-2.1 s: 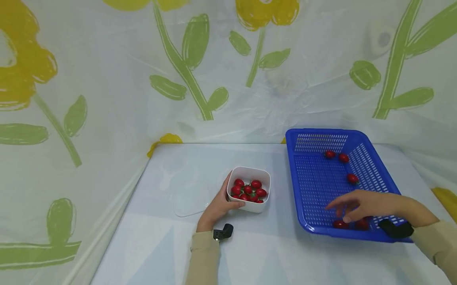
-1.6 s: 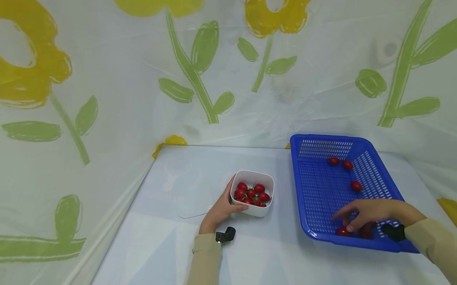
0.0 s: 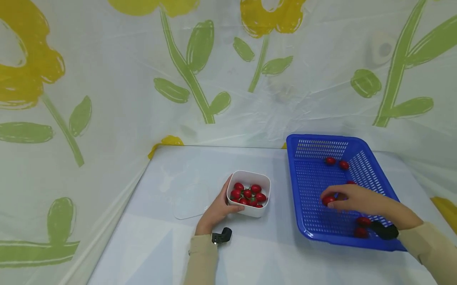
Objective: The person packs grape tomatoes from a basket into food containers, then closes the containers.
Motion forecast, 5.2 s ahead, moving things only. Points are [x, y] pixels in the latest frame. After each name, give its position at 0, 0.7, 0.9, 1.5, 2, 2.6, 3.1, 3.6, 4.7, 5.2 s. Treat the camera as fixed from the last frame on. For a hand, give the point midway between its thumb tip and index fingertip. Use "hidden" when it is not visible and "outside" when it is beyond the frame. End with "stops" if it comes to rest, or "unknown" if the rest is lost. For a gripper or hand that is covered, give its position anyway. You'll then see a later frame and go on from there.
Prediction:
red grape tomato: [328, 200] [328, 178] [322, 179] [301, 182] [282, 184] [269, 188] [260, 191] [257, 193] [255, 197] [254, 202]
right hand: [326, 203] [324, 180] [320, 178] [298, 181] [278, 185] [263, 189] [256, 193] [252, 193] [246, 194] [257, 198]

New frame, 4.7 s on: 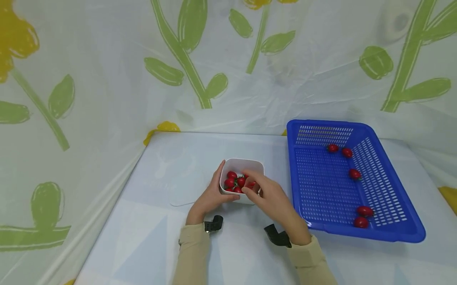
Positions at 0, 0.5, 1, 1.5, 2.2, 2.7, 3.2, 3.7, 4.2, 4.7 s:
right hand: [241, 182] [251, 187] [273, 181] [282, 180] [317, 180] [345, 183] [360, 197] [367, 211] [362, 218] [362, 223]

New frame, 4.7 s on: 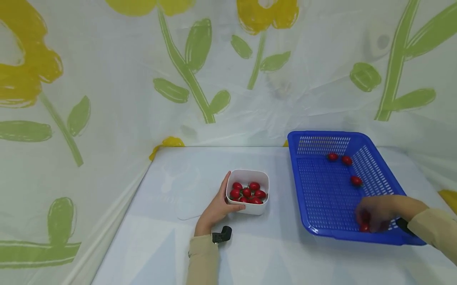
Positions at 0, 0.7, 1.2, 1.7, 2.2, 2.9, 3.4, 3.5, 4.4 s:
red grape tomato: [365, 216] [355, 206] [349, 193] [344, 182] [334, 180] [319, 170] [311, 164] [309, 164] [287, 168]
right hand: [365, 228] [352, 218] [345, 199] [338, 183] [329, 183] [314, 172] [307, 163] [306, 162] [284, 172]

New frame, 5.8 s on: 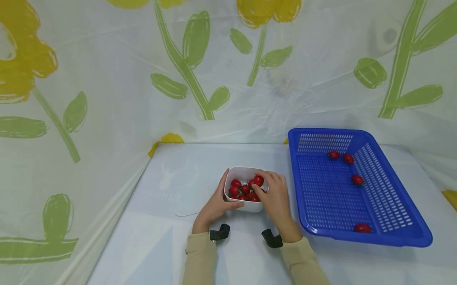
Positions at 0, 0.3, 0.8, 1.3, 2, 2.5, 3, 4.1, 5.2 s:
right hand: [253, 180] [253, 182] [253, 184] [251, 184] [265, 183] [277, 182] [296, 183] [348, 204] [359, 228]

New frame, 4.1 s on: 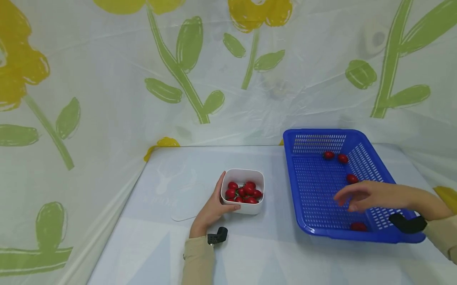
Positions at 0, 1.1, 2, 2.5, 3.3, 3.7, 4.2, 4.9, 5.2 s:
red grape tomato: [358, 226] [355, 226] [350, 216] [338, 204] [304, 192] [289, 186] [269, 182] [254, 181] [256, 182]
right hand: [344, 204] [355, 227] [349, 222] [334, 207] [302, 194] [285, 188] [265, 183] [251, 181] [252, 182]

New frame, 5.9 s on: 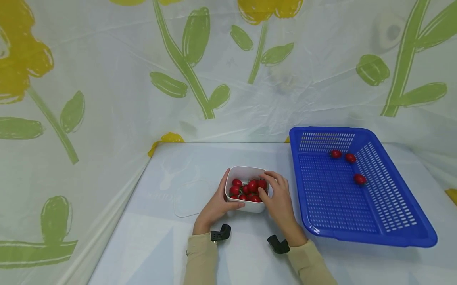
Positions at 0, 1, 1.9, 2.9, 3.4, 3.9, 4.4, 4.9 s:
right hand: [258, 183] [251, 190] [286, 177] [326, 169] [347, 173] [353, 177] [353, 181] [350, 185]

